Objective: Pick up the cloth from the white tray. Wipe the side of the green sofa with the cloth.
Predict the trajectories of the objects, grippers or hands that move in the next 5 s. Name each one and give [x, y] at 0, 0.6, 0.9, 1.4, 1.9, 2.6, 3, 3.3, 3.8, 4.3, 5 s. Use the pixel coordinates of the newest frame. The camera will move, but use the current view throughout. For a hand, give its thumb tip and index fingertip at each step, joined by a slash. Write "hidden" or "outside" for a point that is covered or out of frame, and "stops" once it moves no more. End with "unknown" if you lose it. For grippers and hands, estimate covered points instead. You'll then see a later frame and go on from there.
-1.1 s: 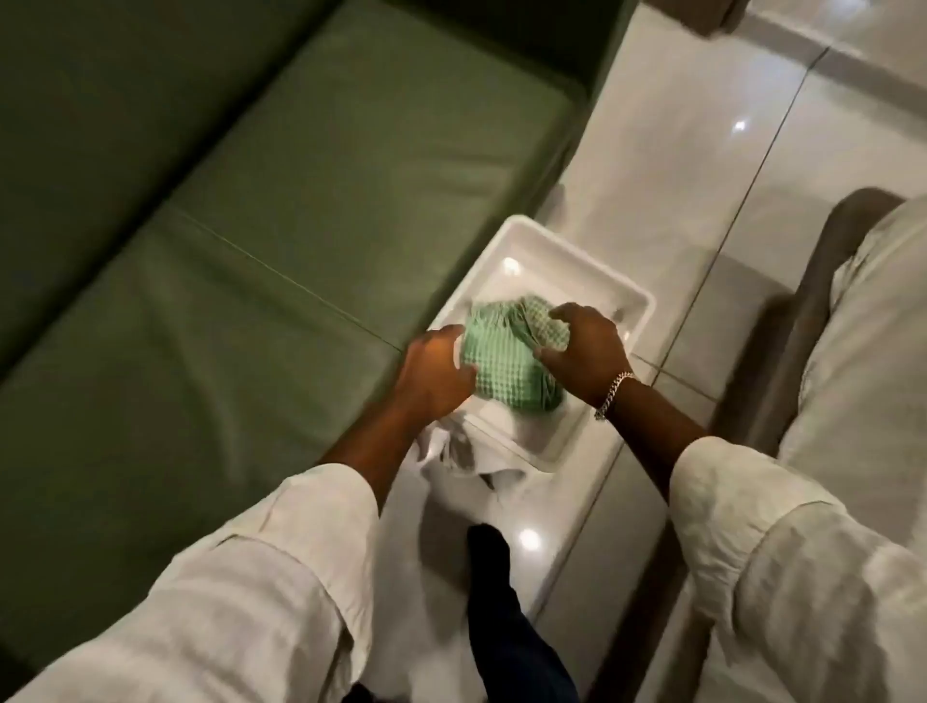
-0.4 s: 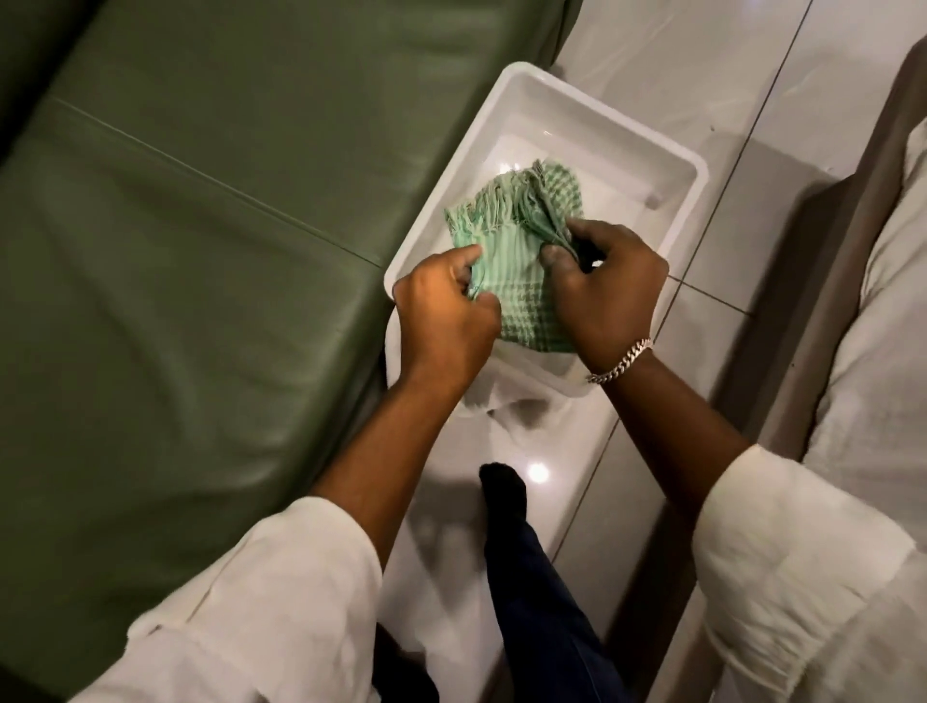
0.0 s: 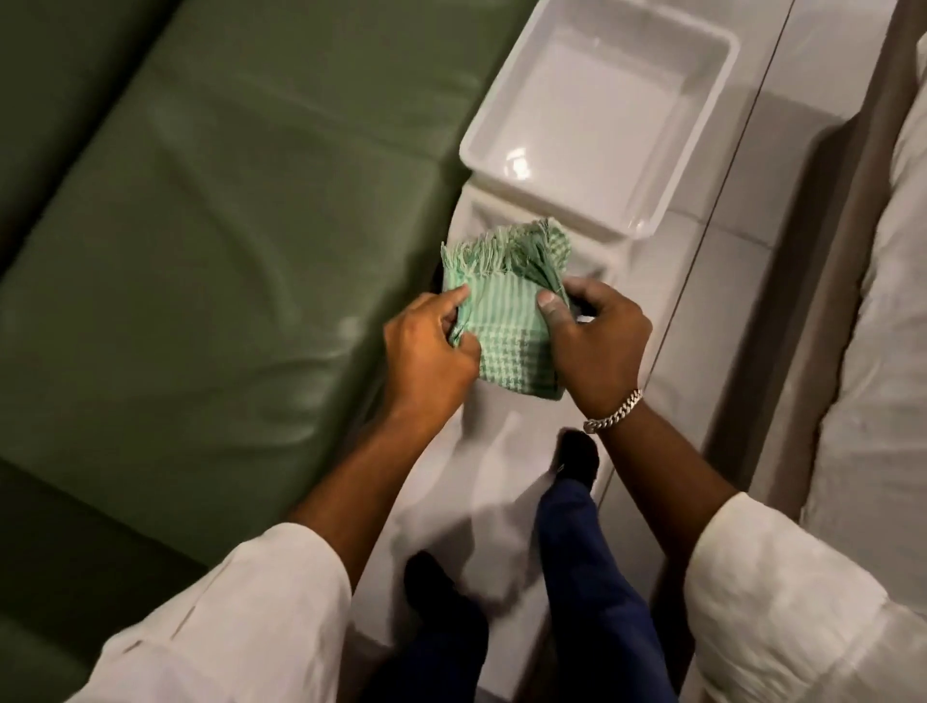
green checked cloth: [508, 309] [396, 514] [362, 507] [337, 495] [354, 482] [354, 484] [358, 473] [359, 476] [383, 423] [384, 422] [395, 397]
left hand: [467, 330]/[461, 280] [368, 538]/[369, 505] [335, 535]/[339, 501] [312, 513]/[326, 461] [349, 471]/[338, 417] [349, 471]/[340, 416] [358, 469]/[345, 407] [371, 466]/[355, 397] [387, 436]/[376, 371] [402, 405]/[397, 342] [401, 401]/[395, 338]
right hand: [550, 292]/[556, 277] [416, 508]/[415, 518] [377, 501]/[380, 510] [343, 481]/[366, 464] [351, 466]/[372, 439] [350, 462]/[376, 440] [361, 447]/[376, 431] [362, 451]/[379, 434] [371, 409]/[397, 384] [381, 404]/[402, 385] [389, 377]/[410, 356]

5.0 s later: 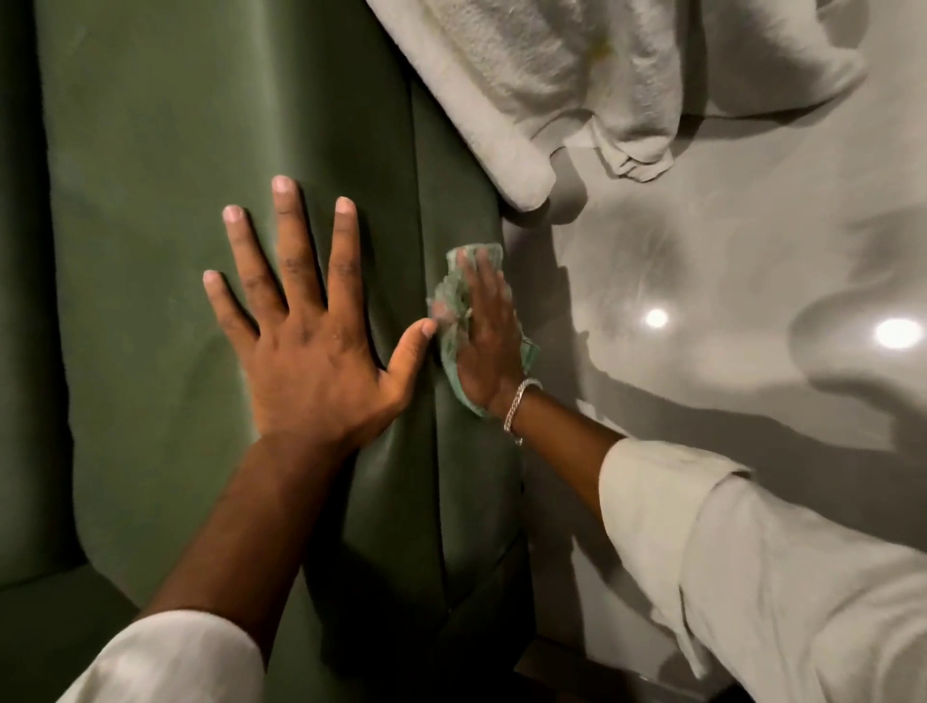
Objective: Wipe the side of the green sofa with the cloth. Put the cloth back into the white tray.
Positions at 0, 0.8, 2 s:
green checked cloth: [478, 328] [470, 278] hidden
left hand: [431, 315]/[339, 205] [429, 313]/[320, 206] unknown
right hand: [445, 301]/[466, 255] [443, 251]/[456, 211] unknown

